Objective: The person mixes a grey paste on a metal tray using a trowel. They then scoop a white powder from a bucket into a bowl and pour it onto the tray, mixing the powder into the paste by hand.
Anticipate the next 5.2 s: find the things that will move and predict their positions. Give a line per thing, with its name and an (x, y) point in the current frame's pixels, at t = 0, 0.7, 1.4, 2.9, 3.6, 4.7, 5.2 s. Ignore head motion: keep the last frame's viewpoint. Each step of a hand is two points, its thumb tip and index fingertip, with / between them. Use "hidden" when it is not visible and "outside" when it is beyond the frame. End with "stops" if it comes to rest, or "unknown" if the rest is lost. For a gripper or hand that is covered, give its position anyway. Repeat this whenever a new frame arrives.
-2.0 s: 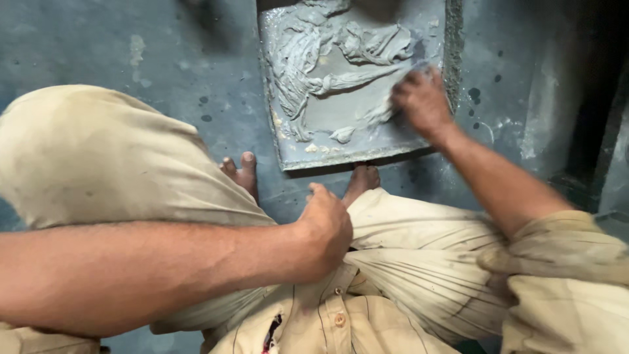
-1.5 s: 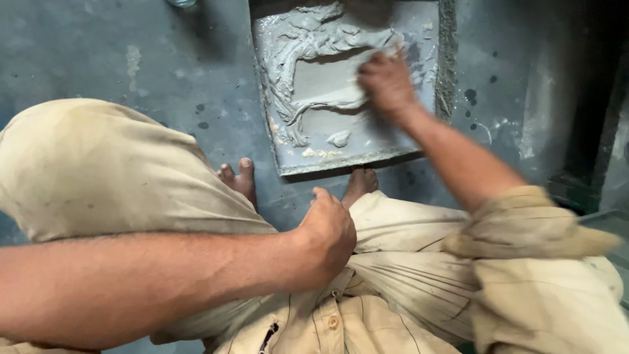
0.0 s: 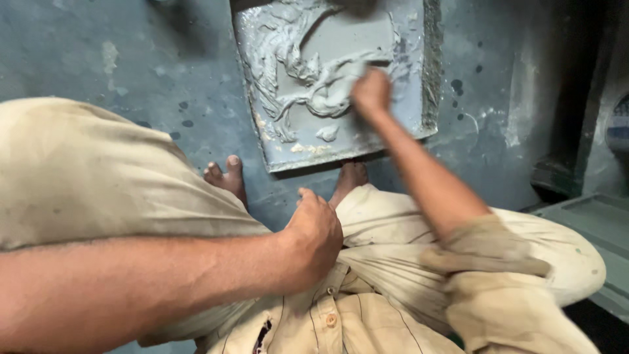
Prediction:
paste-covered grey metal scraper: (370, 65) (305, 104) (356, 111) (328, 35) (237, 48) (262, 69) (262, 69)
left hand: (311, 269)/(314, 229) (320, 273)/(323, 235) (334, 268)/(331, 237) (324, 258)/(323, 232) (390, 246)/(381, 214) (474, 313)/(478, 302) (380, 69)/(414, 18)
right hand: (362, 71)/(364, 70) (311, 84)/(311, 79) (365, 101)/(362, 96) (330, 35)/(329, 24) (228, 51)/(245, 16) outside unknown

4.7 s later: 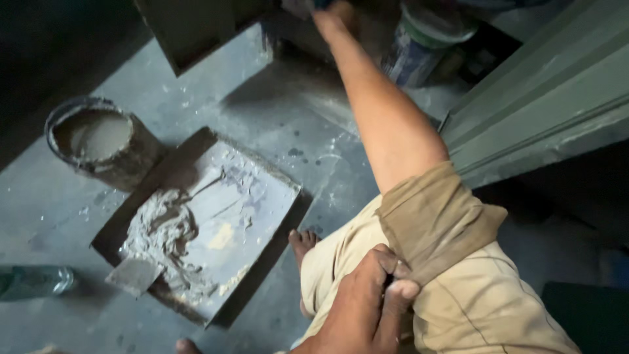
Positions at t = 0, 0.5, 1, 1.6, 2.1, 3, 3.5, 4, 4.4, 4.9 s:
round green sieve bowl: hidden hidden (351, 71) (179, 172) (138, 185) (159, 156) (128, 191) (130, 207) (135, 189) (102, 203)
blue and white powder bucket: (418, 54) (418, 54) (418, 54) (418, 54) (418, 54) (331, 108) (281, 127) (286, 129) (289, 130) (290, 130)
left hand: (403, 284)/(398, 273) (197, 205)/(182, 171) (159, 143)/(161, 152) (148, 199)/(149, 209) (104, 224)/(102, 230) (88, 179)/(101, 183) (82, 227)/(78, 233) (86, 237)/(80, 246) (44, 226)/(45, 228) (59, 252)/(80, 265)

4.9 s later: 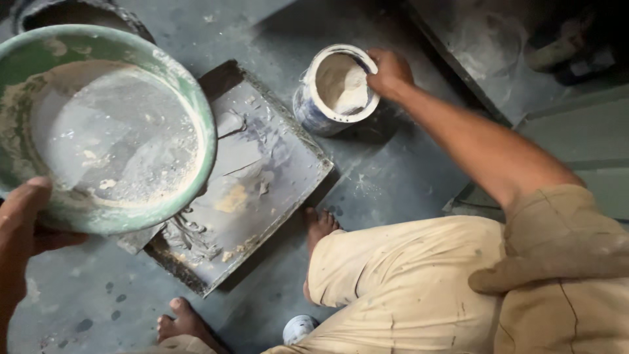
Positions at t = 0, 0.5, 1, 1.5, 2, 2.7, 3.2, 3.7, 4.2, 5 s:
round green sieve bowl: (98, 130) (105, 123) (93, 134) (158, 134) (158, 143) (129, 146) (125, 144) (171, 139) (219, 144) (282, 149)
blue and white powder bucket: (336, 89) (354, 98) (349, 104) stops
powder-covered white flat scraper: hidden hidden hidden hidden hidden hidden hidden (365, 94) (366, 92) (401, 68)
left hand: (45, 184)/(72, 197) (54, 178)/(79, 194) outside/(17, 163) (29, 158)/(73, 174) (34, 166)/(58, 164) (50, 173)/(71, 174) (65, 183)/(60, 182) (117, 178)/(111, 180) (180, 173)/(175, 164) (251, 171)/(246, 171)
right hand: (366, 76)/(364, 51) (379, 102)/(381, 83) (361, 109)/(370, 107) (371, 105)/(381, 99) (371, 83)/(379, 74) (390, 72)/(380, 64) (371, 82)/(368, 76) (371, 86)/(369, 78) (370, 81)/(370, 76) (409, 57)/(406, 54)

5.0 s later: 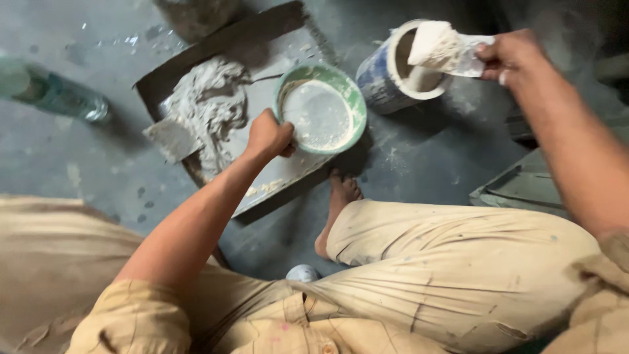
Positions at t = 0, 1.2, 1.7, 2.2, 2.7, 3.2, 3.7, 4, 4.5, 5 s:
round green sieve bowl: (319, 109) (309, 116) (297, 99) (303, 108) (301, 104) (290, 90) (298, 106) (298, 101) (296, 100) (294, 97)
powder-covered white flat scraper: (457, 54) (320, 90) (327, 65) (355, 32) (380, 14) (408, 8) (455, 19) (443, 45) (425, 71) (418, 74)
left hand: (285, 123)/(279, 123) (273, 132)/(263, 113) (264, 118)/(259, 98) (263, 117)/(260, 98) (261, 109)/(251, 87) (259, 105)/(250, 85) (264, 114)/(259, 97) (261, 111)/(258, 94) (262, 115)/(260, 100) (265, 118)/(262, 102)
right hand: (469, 43)/(466, 40) (326, 77)/(322, 59) (340, 47)/(333, 32) (381, 13)/(372, 0) outside/(413, 6) outside outside (456, 22)/(458, 7) (438, 42)/(440, 36) (420, 70)/(424, 60)

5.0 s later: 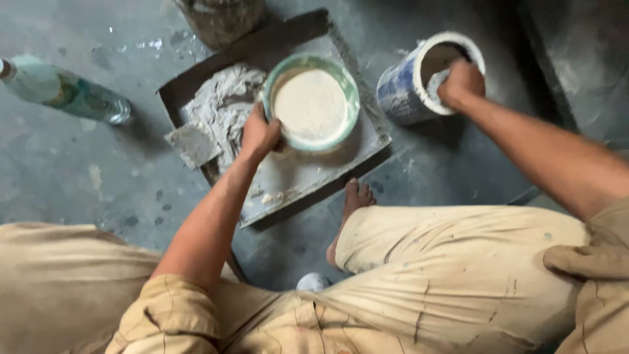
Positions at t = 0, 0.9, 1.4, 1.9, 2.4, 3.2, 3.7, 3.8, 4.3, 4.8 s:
round green sieve bowl: (311, 102) (339, 30) (309, 14) (313, 59) (336, 89) (330, 106) (317, 101) (324, 110) (314, 93) (322, 96)
powder-covered white flat scraper: (438, 84) (438, 81) (446, 72) (465, 68) (425, 67) (362, 88) (372, 64) (375, 58) (390, 42) (400, 32)
left hand: (281, 123)/(279, 106) (282, 50)/(280, 30) (226, 28)/(237, 30) (267, 79)/(268, 60) (295, 103)/(294, 85) (292, 118)/(289, 98) (285, 114)/(281, 94) (284, 114)/(280, 94) (282, 111)/(278, 92) (287, 109)/(280, 88)
right hand: (441, 79)/(445, 69) (439, 69)/(443, 61) (455, 62)/(454, 57) (484, 62)/(477, 57) (445, 58)/(438, 54) (365, 68)/(363, 56) (387, 41)/(380, 30) (391, 37)/(385, 25) (408, 22)/(403, 9) (421, 10)/outside

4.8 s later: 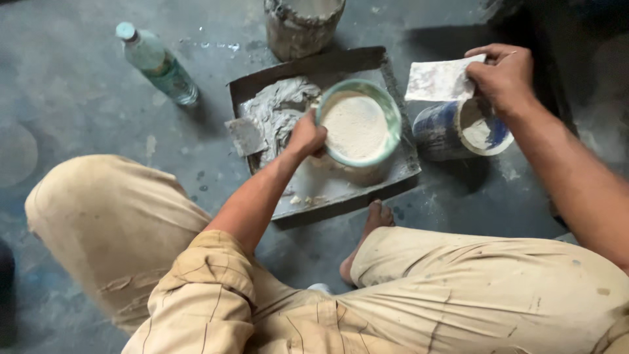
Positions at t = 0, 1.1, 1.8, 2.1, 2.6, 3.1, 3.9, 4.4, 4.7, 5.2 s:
round green sieve bowl: (358, 123) (365, 115) (364, 31) (376, 48) (380, 57) (372, 76) (344, 100) (358, 111) (374, 119) (366, 131)
powder-covered white flat scraper: (442, 80) (478, 75) (515, 114) (491, 121) (477, 133) (467, 131) (477, 127) (509, 115) (458, 113) (382, 127)
left hand: (323, 127)/(321, 108) (333, 115)/(329, 103) (303, 31)/(308, 17) (310, 47)/(316, 44) (313, 58)/(323, 39) (320, 83)/(326, 65) (302, 105)/(306, 91) (321, 115)/(323, 100) (336, 124)/(330, 103) (332, 137)/(326, 119)
right hand: (465, 65)/(461, 51) (504, 61)/(504, 47) (551, 99)/(551, 91) (515, 114)/(515, 101) (468, 124)/(474, 118) (466, 119)/(465, 114) (494, 119)/(487, 117) (531, 113)/(521, 108) (483, 109)/(475, 106) (400, 108)/(402, 107)

